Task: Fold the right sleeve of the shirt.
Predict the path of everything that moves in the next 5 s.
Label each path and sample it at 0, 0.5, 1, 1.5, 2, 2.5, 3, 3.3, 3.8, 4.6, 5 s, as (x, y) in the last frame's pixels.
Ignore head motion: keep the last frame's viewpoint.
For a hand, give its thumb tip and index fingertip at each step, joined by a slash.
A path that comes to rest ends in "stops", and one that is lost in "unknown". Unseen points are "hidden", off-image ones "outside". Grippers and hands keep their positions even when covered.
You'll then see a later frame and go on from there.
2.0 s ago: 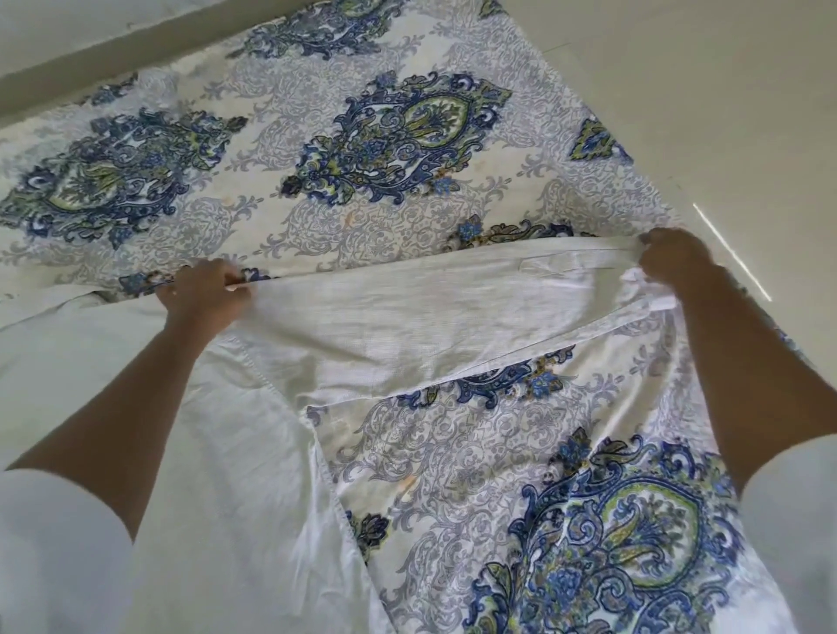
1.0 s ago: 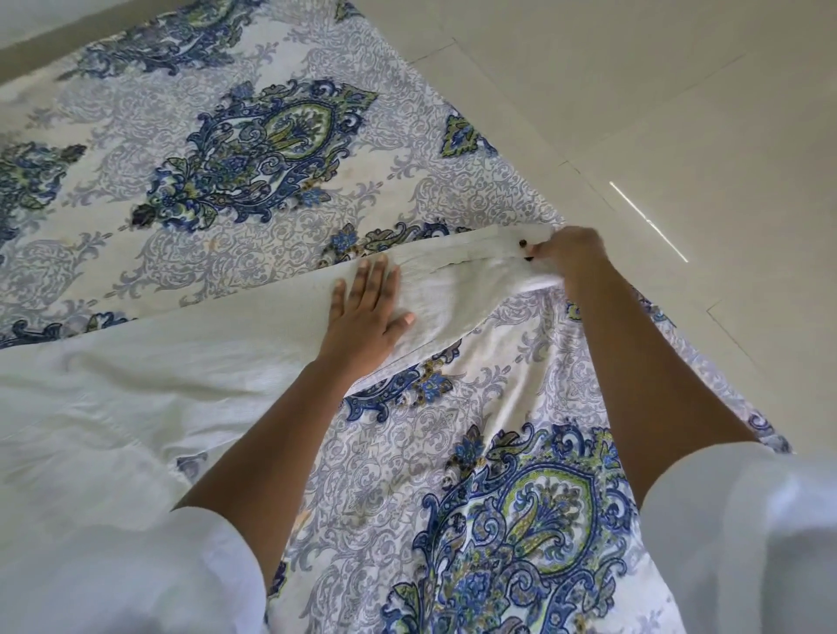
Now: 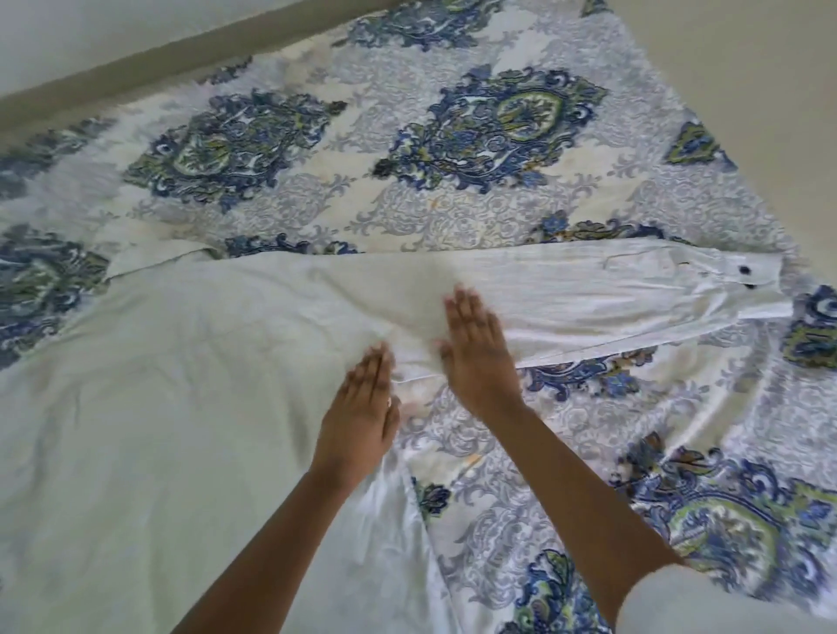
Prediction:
white long-sleeved shirt: (183, 457) (164, 487) (181, 430) (224, 463) (202, 445) (202, 445) (338, 358) (358, 356) (292, 387) (179, 502) (179, 521)
left hand: (391, 400)/(385, 358) (349, 348)/(358, 335) (314, 305)/(316, 286) (241, 253)/(244, 249) (395, 308)/(376, 274) (520, 317)/(505, 266) (624, 304)/(610, 252) (625, 307)/(610, 254) (511, 360)/(497, 322) (378, 405)/(389, 386) (364, 438)/(378, 399)
right hand: (447, 342)/(454, 310) (419, 315)/(428, 279) (355, 294)/(347, 262) (394, 252)/(393, 238) (479, 274)/(505, 245) (677, 265)/(689, 239) (766, 280)/(778, 286) (805, 305)/(820, 297) (580, 331)/(583, 296) (523, 389)/(515, 380) (441, 383)/(433, 345)

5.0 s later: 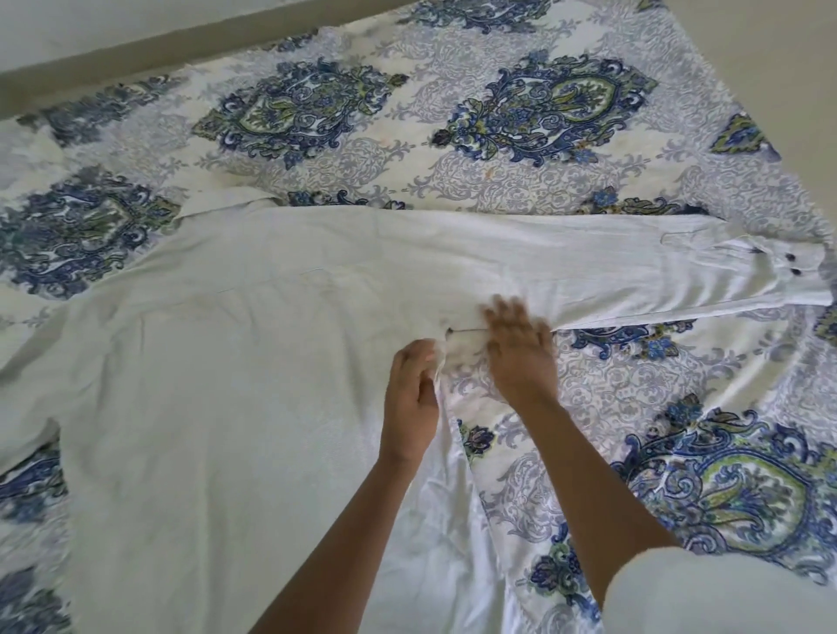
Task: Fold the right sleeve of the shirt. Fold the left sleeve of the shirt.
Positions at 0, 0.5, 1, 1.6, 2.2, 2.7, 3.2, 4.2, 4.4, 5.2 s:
white long-sleeved shirt: (249, 431) (241, 439) (251, 436) (246, 461) (245, 509) (257, 488) (257, 488) (225, 592) outside outside
left hand: (417, 377)/(432, 343) (387, 375)/(421, 349) (418, 381)/(433, 346) (458, 526)/(460, 466) outside/(494, 578) (352, 599)/(357, 542) (328, 443)/(313, 398) outside outside outside
right hand: (489, 336)/(482, 302) (470, 380)/(465, 381) (477, 399)/(476, 393) (499, 568)/(503, 556) outside (406, 605)/(408, 556) (413, 429)/(422, 387) outside outside outside

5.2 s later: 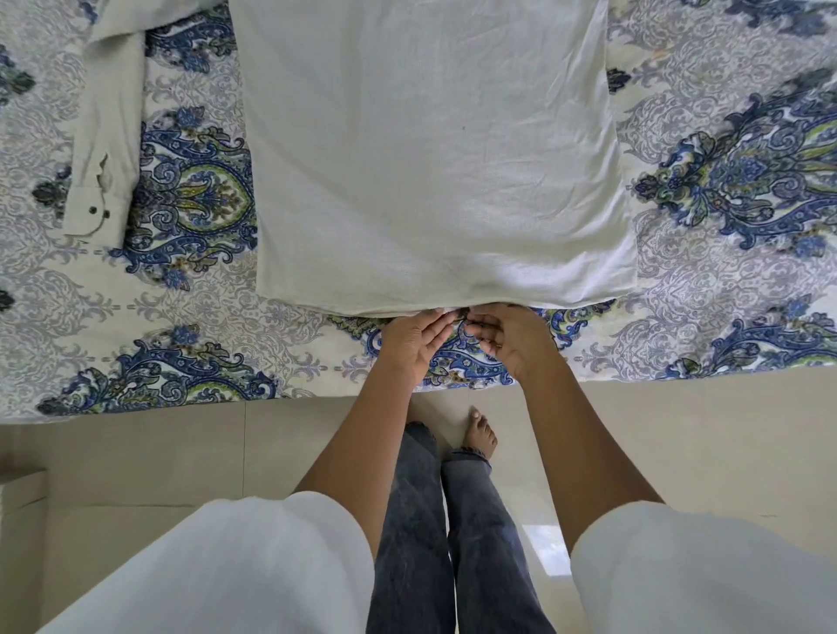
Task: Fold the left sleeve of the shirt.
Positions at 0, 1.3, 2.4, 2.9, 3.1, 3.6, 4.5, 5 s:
white long-sleeved shirt: (425, 111) (424, 120) (423, 101) (436, 80) (432, 65) (433, 83) (435, 96) (438, 90)
left hand: (445, 315)/(448, 310) (464, 317)/(463, 312) (459, 323)/(469, 319) (392, 337)/(404, 334) (267, 331)/(269, 321) (265, 297)/(273, 281) (246, 313)/(235, 312) (247, 307)/(247, 301)
right hand: (476, 309)/(473, 308) (464, 323)/(464, 323) (626, 308)/(622, 292) (584, 328)/(586, 322) (462, 334)/(459, 330) (323, 307)/(325, 299) (324, 314)/(329, 310) (331, 316)/(321, 311)

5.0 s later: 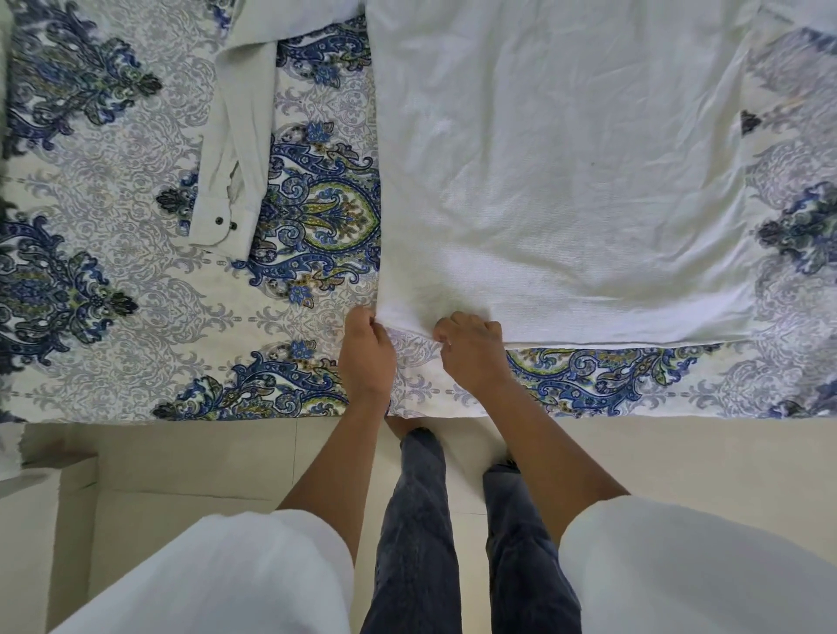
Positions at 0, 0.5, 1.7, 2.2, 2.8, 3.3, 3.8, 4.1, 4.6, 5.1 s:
white long-sleeved shirt: (562, 118) (555, 103) (555, 103) (555, 103) outside (455, 2) outside outside (548, 24) (548, 24)
left hand: (372, 327)/(370, 319) (402, 299)/(394, 303) (459, 100)/(441, 60) (292, 110)/(270, 82) (41, 18)/(30, 15) outside (35, 82)/(29, 96) outside (325, 32)/outside (338, 21)/(348, 11)
right hand: (451, 340)/(437, 333) (591, 290)/(575, 285) (499, 104)/(497, 88) (405, 70)/(397, 72) (306, 45)/(293, 37) (296, 10)/(303, 18) outside outside outside outside

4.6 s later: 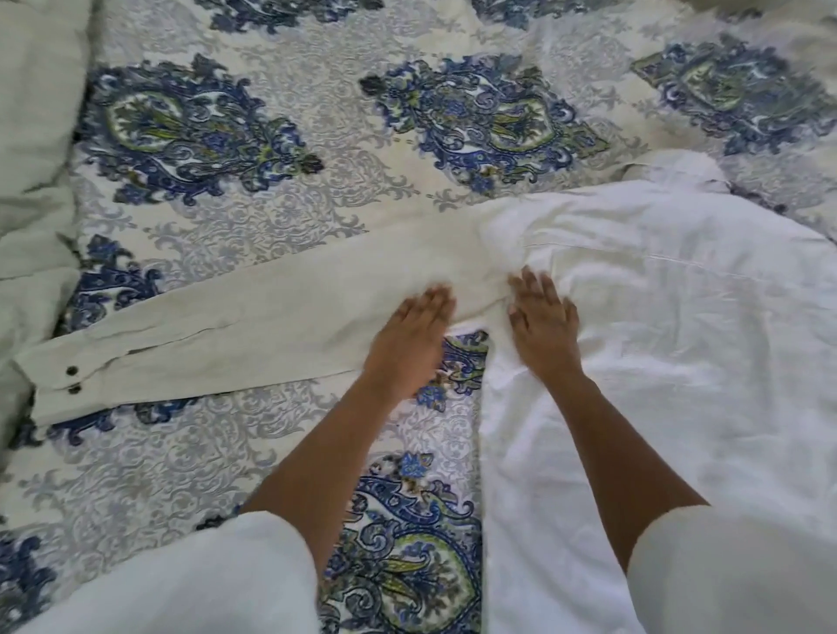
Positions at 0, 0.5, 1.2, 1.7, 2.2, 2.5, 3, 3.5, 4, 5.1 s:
white long-sleeved shirt: (693, 412) (693, 412) (680, 397) (692, 396) (670, 400) (670, 400) (670, 400) (670, 400) (670, 400) (462, 354)
left hand: (432, 336)/(446, 287) (453, 342)/(459, 320) (496, 178)/(491, 192) (525, 204)/(527, 183) (407, 347)/(406, 301) (485, 327)/(477, 284) (501, 291)/(504, 243) (336, 299)/(310, 259) (247, 318)/(204, 273) (34, 381)/(25, 386)
right hand: (514, 307)/(512, 274) (575, 283)/(569, 262) (564, 260)/(559, 241) (578, 247)/(580, 220) (498, 323)/(500, 289) (517, 280)/(519, 251) (525, 274)/(526, 242) (449, 264)/(449, 234) (424, 255)/(446, 219) (208, 331)/(225, 281)

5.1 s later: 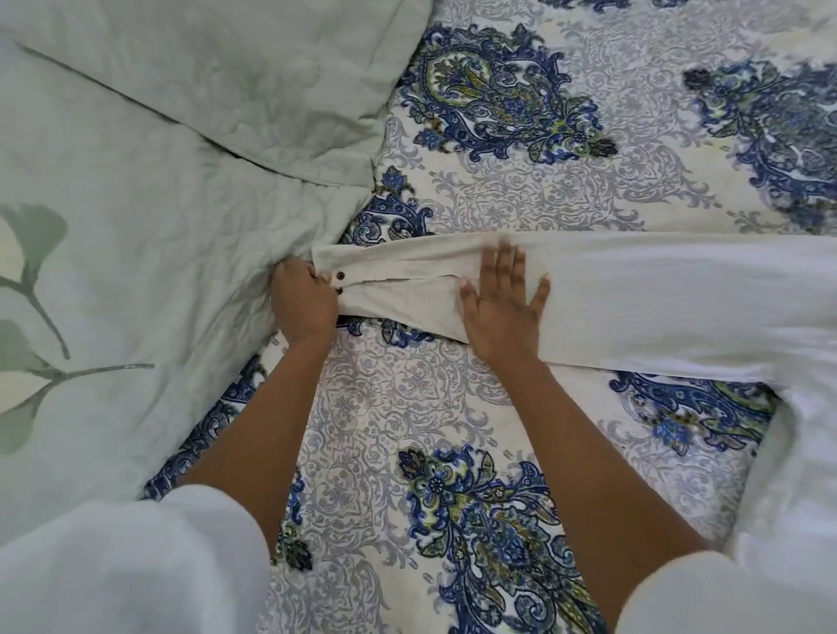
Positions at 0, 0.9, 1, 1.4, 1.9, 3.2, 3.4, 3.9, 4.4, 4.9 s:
white long-sleeved shirt: (798, 405) outside outside outside outside outside outside outside outside outside
left hand: (316, 274)/(306, 276) (674, 338)/(672, 286) (638, 320)/(634, 273) (794, 410)/(787, 444) (786, 409)/(796, 416) (709, 535)/(707, 552) (722, 523)/(702, 550) outside outside (529, 368)/(543, 373)
right hand: (462, 280)/(490, 239) (770, 314)/(780, 282) outside outside outside outside outside outside outside outside/(802, 518)

